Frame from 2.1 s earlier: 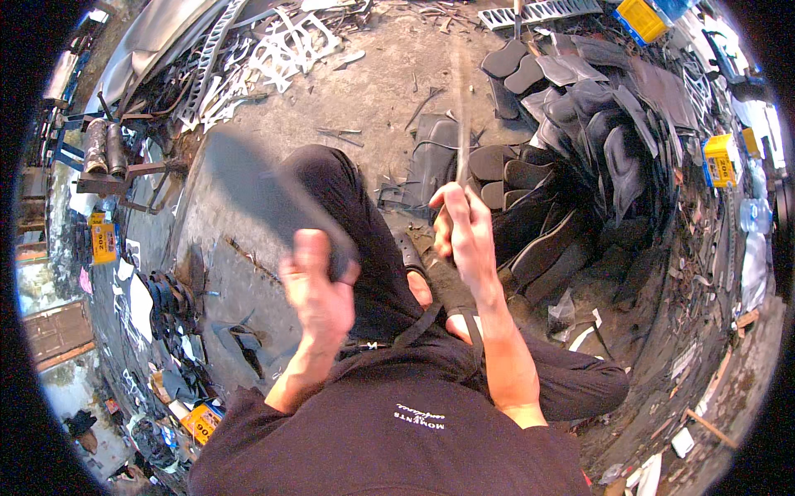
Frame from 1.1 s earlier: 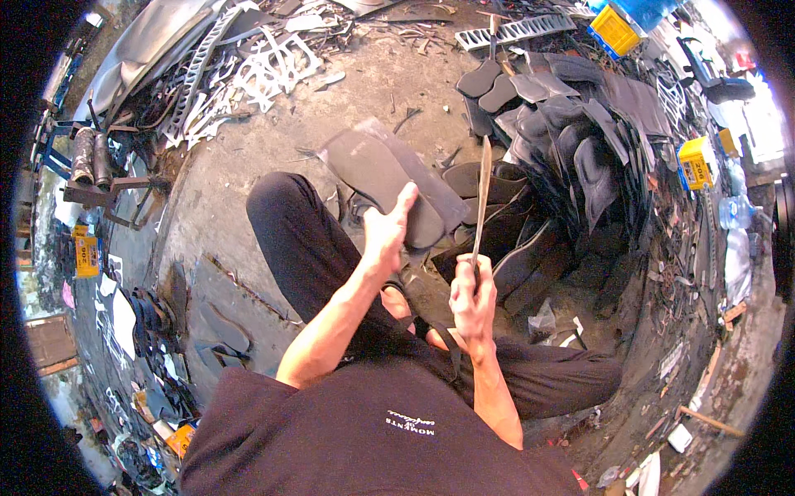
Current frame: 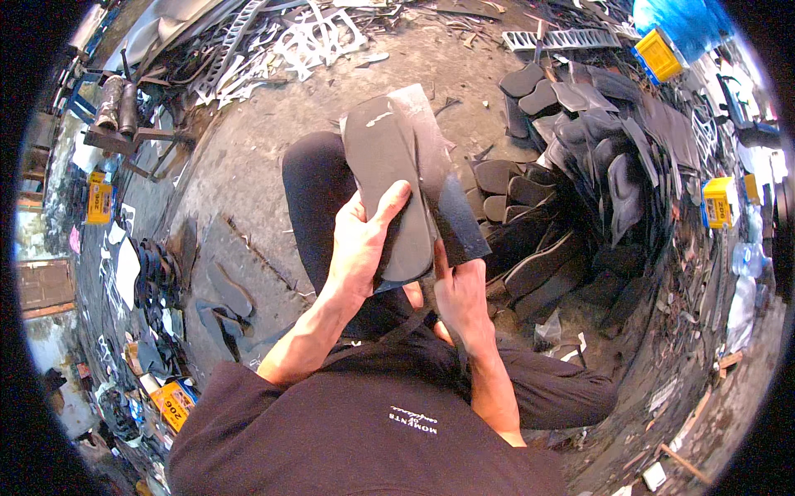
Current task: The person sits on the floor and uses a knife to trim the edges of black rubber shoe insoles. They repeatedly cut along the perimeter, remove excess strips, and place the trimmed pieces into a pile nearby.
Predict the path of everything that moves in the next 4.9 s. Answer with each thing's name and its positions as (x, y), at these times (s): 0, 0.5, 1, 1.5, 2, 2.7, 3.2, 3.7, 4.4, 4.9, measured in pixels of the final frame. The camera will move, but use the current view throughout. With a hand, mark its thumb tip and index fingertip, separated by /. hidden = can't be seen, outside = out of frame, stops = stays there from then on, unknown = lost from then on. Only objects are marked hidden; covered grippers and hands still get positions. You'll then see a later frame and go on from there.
long knife: (435, 236) (459, 141) (454, 241) (445, 157) (465, 238) (484, 204) (443, 248) (415, 161) (428, 92) (455, 218)
black rubber insole: (389, 188) (406, 204) (407, 250) (390, 270) (377, 241) (356, 122) (380, 156) (382, 171) (397, 197) (403, 264)
black rubber offcut strip: (447, 186) (458, 198) (468, 210) (483, 202) (468, 217) (439, 212) (468, 217) (464, 213) hidden hidden
left hand: (404, 185)/(406, 186) (401, 205)/(405, 194) (415, 167)/(421, 180) (430, 226)/(423, 221) (424, 212)/(410, 199) (381, 160)/(376, 153) (396, 175)/(396, 181) (391, 213)/(392, 209) (401, 254)/(407, 247) (407, 188)/(423, 200)
right hand: (437, 245)/(438, 241) (423, 214)/(416, 208) (461, 281)/(455, 283) (466, 223)/(460, 233) (488, 277)/(478, 297) (503, 258)/(477, 279) (454, 302)/(452, 308) (444, 211)/(446, 237) (438, 140)/(438, 154) (454, 274)/(451, 270)

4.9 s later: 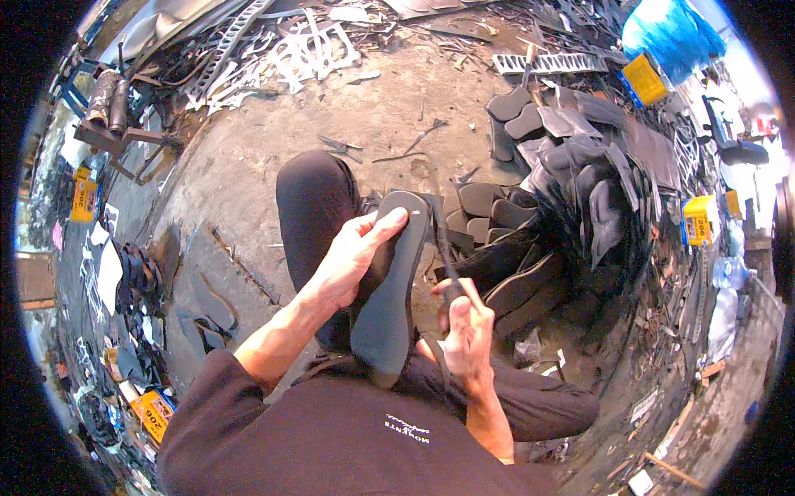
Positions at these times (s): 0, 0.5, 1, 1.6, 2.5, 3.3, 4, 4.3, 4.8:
long knife: (442, 242) (453, 247) (431, 253) (440, 214) (607, 401) outside (619, 361) (581, 253) (463, 289)
black rubber insole: (391, 285) (403, 308) (447, 339) (383, 175) (613, 303) hidden hidden hidden hidden
black rubber insole: hidden hidden hidden hidden hidden hidden (515, 283) (447, 193) (417, 187)
black rubber insole: hidden hidden hidden hidden hidden hidden (515, 305) (491, 188) (470, 164)
left hand: (398, 212)/(412, 223) (437, 261)/(443, 266) (495, 325)/(488, 329) (409, 184)/(411, 195) (432, 228)/(434, 240) (508, 249)/(500, 253) (503, 301)/(497, 287) (464, 222)/(450, 214) (445, 205)/(429, 199)
right hand: (440, 296)/(437, 291) (492, 308)/(491, 311) (503, 276)/(500, 283) (458, 287)/(453, 283) (598, 381)/(604, 374) outside (577, 381)/(575, 376) (534, 322)/(538, 307) (453, 347)/(464, 339)

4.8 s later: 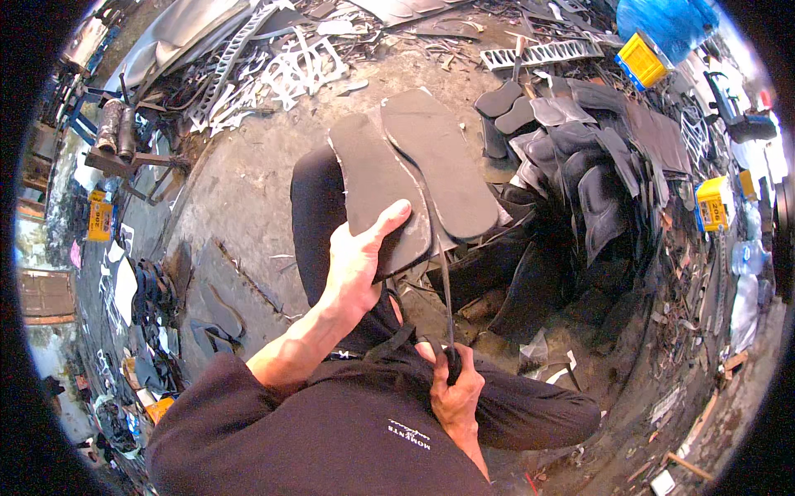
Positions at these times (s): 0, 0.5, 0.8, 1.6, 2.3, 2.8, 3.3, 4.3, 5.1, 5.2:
long knife: (446, 291) (423, 216) (408, 168) (457, 206) (412, 205) (438, 271) (420, 292) (537, 263) (454, 256) (450, 250)
black rubber insole: (379, 192) (376, 206) (376, 213) (378, 285) (377, 298) (387, 290) (391, 296) (430, 281) (397, 171) (395, 174)
black rubber insole: (441, 164) (452, 196) (452, 208) (462, 209) (471, 210) stops
left hand: (403, 207)/(396, 203) (400, 236)/(399, 228) (395, 247)/(398, 235) (378, 185)/(398, 204) (396, 215)/(406, 223) (404, 219)/(419, 228) (405, 220)/(420, 237) (429, 216)/(424, 225) (428, 194)/(429, 193) (421, 207)/(427, 202)
right hand: (436, 351)/(450, 343) (423, 284)/(428, 259) (419, 247)/(420, 228) (417, 301)/(424, 287) (389, 289)/(409, 293) (461, 325)/(470, 315) (451, 337)/(479, 317) (547, 260)/(528, 258) (448, 306)/(463, 297) (449, 303)/(464, 295)

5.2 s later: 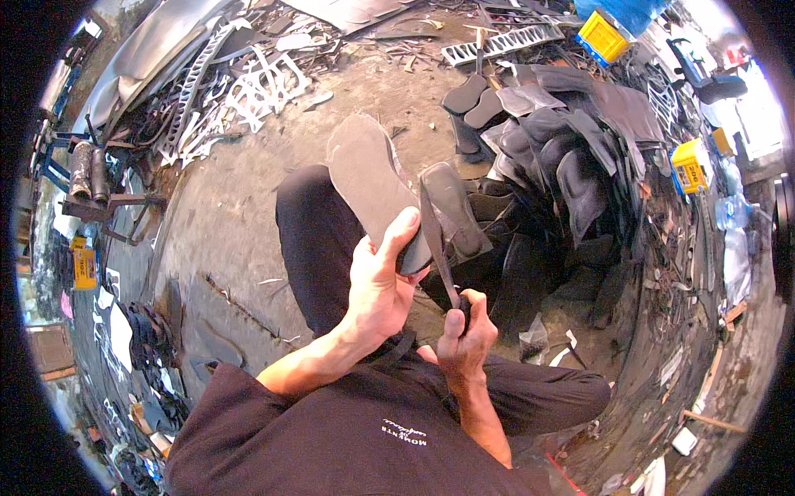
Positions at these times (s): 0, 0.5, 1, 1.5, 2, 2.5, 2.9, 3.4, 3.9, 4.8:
long knife: (439, 254) (407, 258) (419, 263) (452, 134) (434, 258) (465, 234) (447, 258) (487, 217) (421, 247) (497, 206)
black rubber insole: (376, 190) (364, 211) (370, 217) (395, 232) (395, 260) (385, 312) (366, 280) (407, 314) (361, 192) (425, 277)
left hand: (407, 219)/(411, 213) (384, 261)/(388, 249) (390, 268)/(393, 257) (422, 307)/(421, 288) (389, 182)/(400, 199) (436, 286)/(435, 271) (408, 272)/(408, 250) (420, 284)/(414, 272) (390, 207)/(385, 206) (391, 247)/(399, 230)
right hand: (446, 307)/(459, 296) (428, 294)/(435, 301) (434, 286)/(436, 297) (441, 194)/(423, 202) (449, 306)/(446, 303) (477, 260)/(464, 280) (485, 308)/(482, 325) (500, 273)/(479, 292) (444, 307)/(442, 310) (456, 257)/(452, 254)

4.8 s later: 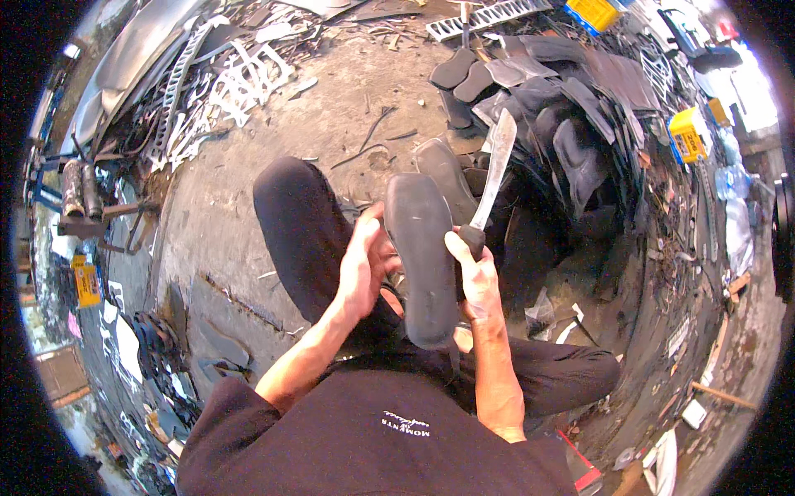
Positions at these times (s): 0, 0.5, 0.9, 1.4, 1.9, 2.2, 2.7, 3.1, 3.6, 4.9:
long knife: (492, 180) (652, 432) (634, 366) (448, 242) (543, 173) (480, 204) (502, 176) (474, 240) (522, 220) (370, 147)
black rubber insole: (422, 258) (596, 439) hidden hidden hidden hidden hidden hidden hidden hidden
black rubber insole: (445, 176) (453, 181) (436, 174) (452, 202) (465, 245) (434, 265) (441, 307) (428, 265) (374, 124) (344, 212)
left hand: (386, 230)/(393, 212) (473, 200)/(424, 201) (433, 180)/(435, 188) (443, 195)/(442, 213) (456, 267)/(455, 256) (432, 179)/(434, 191) (477, 266)/(467, 252) (451, 262)/(443, 238) (316, 144)/(310, 139) (371, 252)/(376, 245)
right hand: (453, 235)/(449, 233) (612, 439)/(623, 446) (599, 384)/(586, 379) (476, 298)/(474, 292) (490, 246)/(486, 232) (469, 278)/(466, 272) (514, 250)/(492, 266) (507, 299)/(494, 314) (528, 272)/(499, 292) (395, 186)/(405, 184)

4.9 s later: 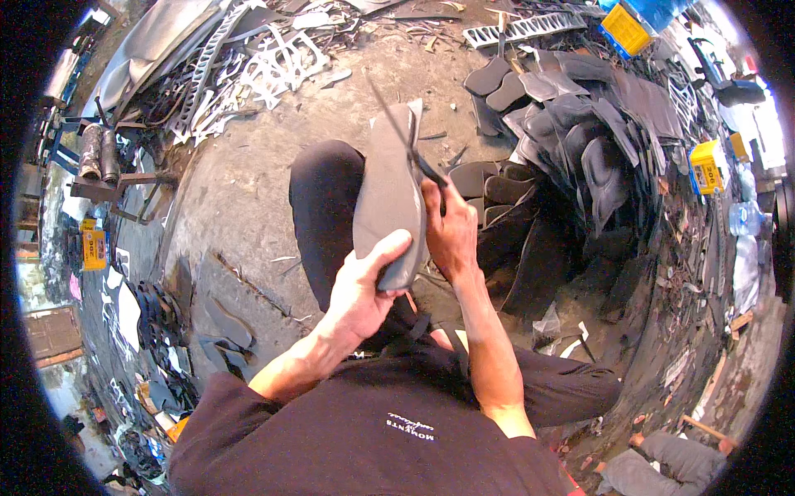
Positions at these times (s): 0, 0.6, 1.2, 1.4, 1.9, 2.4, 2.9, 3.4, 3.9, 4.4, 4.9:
long knife: (407, 143) (427, 242) (482, 236) (501, 241) (468, 203) (451, 237) (475, 176) (586, 445) (644, 392) (538, 158) (459, 281)
black rubber insole: (390, 198) (407, 262) (428, 301) (453, 320) (415, 168) (406, 184) (415, 209) (605, 454) hidden hidden hidden
rubber sheet with two insoles: hidden hidden hidden hidden hidden hidden hidden (499, 256) (535, 259) (404, 196) (415, 178)
left hand: (399, 245)/(403, 239) (407, 192)/(417, 192) (470, 254)/(477, 252) (505, 302)/(505, 294) (448, 190)/(443, 197) (433, 220)/(441, 216) (436, 259)/(436, 246) (521, 294)/(501, 276) (490, 286)/(493, 270) (373, 221)/(373, 209) (397, 193)/(392, 190)
right hand: (429, 184)/(436, 184) (432, 321)/(441, 300) (520, 299)/(521, 304) (528, 262)/(526, 278) (483, 274)/(481, 269) (467, 296)/(471, 294) (454, 254)/(442, 252) (591, 458)/(583, 453) (600, 403)/(586, 380) (484, 225)/(487, 217) (451, 339)/(464, 329)

